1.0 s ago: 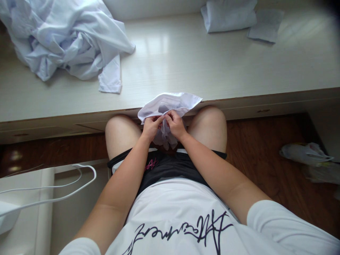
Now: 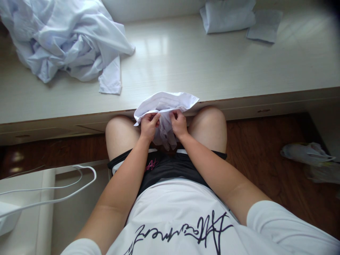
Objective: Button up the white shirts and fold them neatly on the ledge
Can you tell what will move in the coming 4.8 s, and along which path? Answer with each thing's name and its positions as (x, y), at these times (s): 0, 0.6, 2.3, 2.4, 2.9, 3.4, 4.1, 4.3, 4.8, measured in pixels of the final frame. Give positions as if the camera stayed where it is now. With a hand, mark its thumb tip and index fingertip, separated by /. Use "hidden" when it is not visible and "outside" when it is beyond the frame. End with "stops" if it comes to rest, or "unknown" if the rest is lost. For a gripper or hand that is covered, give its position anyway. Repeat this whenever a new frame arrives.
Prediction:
white button-up shirt: (165, 115) (162, 116) (143, 30) (149, 59) (153, 94) (153, 97) (154, 95) (151, 94) (152, 89)
right hand: (170, 112)/(171, 115) (172, 111)/(176, 110) unknown

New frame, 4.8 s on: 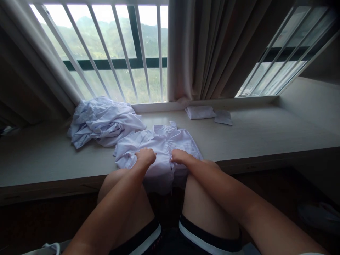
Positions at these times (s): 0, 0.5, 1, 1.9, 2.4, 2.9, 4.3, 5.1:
white button-up shirt: (160, 156) (160, 150) (159, 148) (158, 151) stops
left hand: (158, 154)/(153, 153) (170, 162)/(168, 163) (170, 157)/(166, 157) (157, 141)/(157, 142) (154, 141)/(155, 138) (153, 130)/(153, 130) (155, 128)/(157, 129) (164, 129)/(164, 133)
right hand: (171, 164)/(174, 163) (172, 160)/(177, 162) (173, 157)/(177, 159) (170, 152)/(171, 154) (171, 132)/(170, 128) (174, 125)/(176, 129) (168, 127)/(169, 128) (164, 127)/(164, 128)

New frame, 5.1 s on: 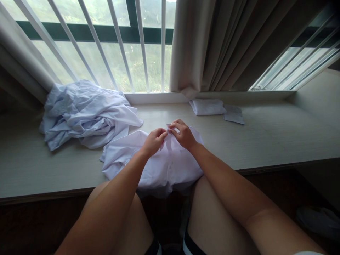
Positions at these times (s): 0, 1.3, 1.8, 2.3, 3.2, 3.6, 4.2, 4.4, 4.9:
left hand: (168, 133)/(168, 137) (158, 142)/(154, 141) (150, 138)/(151, 139) (144, 134)/(145, 135) (158, 152)/(160, 143) (153, 143)/(156, 142) (169, 133)/(164, 135) stops
right hand: (168, 129)/(168, 130) (185, 128)/(182, 131) (186, 134)/(184, 134) (191, 137)/(188, 138) (191, 141)/(184, 139) (186, 133)/(184, 133) (168, 136)/(166, 137) (167, 134)/(168, 136) (166, 134)/(167, 134)

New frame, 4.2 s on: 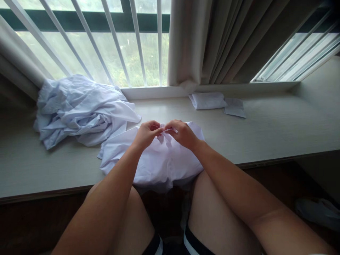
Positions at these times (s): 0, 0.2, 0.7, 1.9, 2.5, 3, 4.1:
left hand: (167, 128)/(162, 130) (165, 127)/(163, 131) (166, 127)/(164, 131) (167, 127)/(166, 132) (167, 128)/(167, 132) (167, 128)/(166, 132) (174, 134)/(171, 134)
right hand: (165, 131)/(164, 132) (165, 129)/(166, 131) (164, 129)/(164, 130) (167, 130)/(166, 129) (165, 129)/(167, 130) (168, 129)/(168, 130) (172, 130)/(173, 133)

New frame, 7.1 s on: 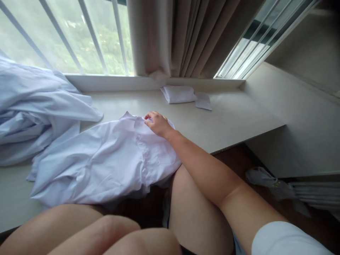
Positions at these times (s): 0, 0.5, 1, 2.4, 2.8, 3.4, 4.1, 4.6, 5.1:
white button-up shirt: (112, 161) (109, 161) (111, 160) (125, 164) (123, 180) (108, 166) (98, 174) (107, 172) (104, 177)
right hand: (145, 122)/(145, 120) (140, 141)/(139, 131) (147, 133)/(147, 123) (183, 174)/(182, 176) (173, 116)/(168, 118) (131, 123)/(134, 122) (118, 140)/(124, 144) (133, 129)/(140, 120) (124, 141)/(131, 126)

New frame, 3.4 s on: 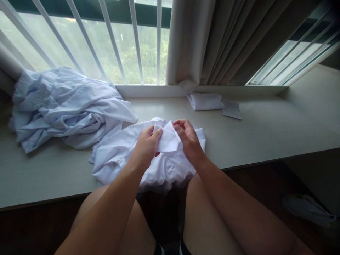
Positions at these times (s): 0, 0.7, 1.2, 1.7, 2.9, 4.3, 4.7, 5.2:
white button-up shirt: (153, 159) (150, 163) (156, 163) (155, 166) (154, 164) (156, 169) (158, 172) (158, 173)
left hand: (166, 130)/(164, 133) (169, 136)/(173, 135) (170, 132)/(167, 130) (175, 132)/(174, 136) (171, 135)/(166, 139) (179, 137)/(176, 138) (180, 138)/(176, 135) (180, 139)/(178, 134)
right hand: (174, 127)/(174, 126) (168, 140)/(168, 143) (179, 132)/(183, 125) (173, 140)/(175, 129) (184, 127)/(180, 130) (177, 136)/(178, 136) (180, 135)/(176, 136) (181, 137)/(178, 136)

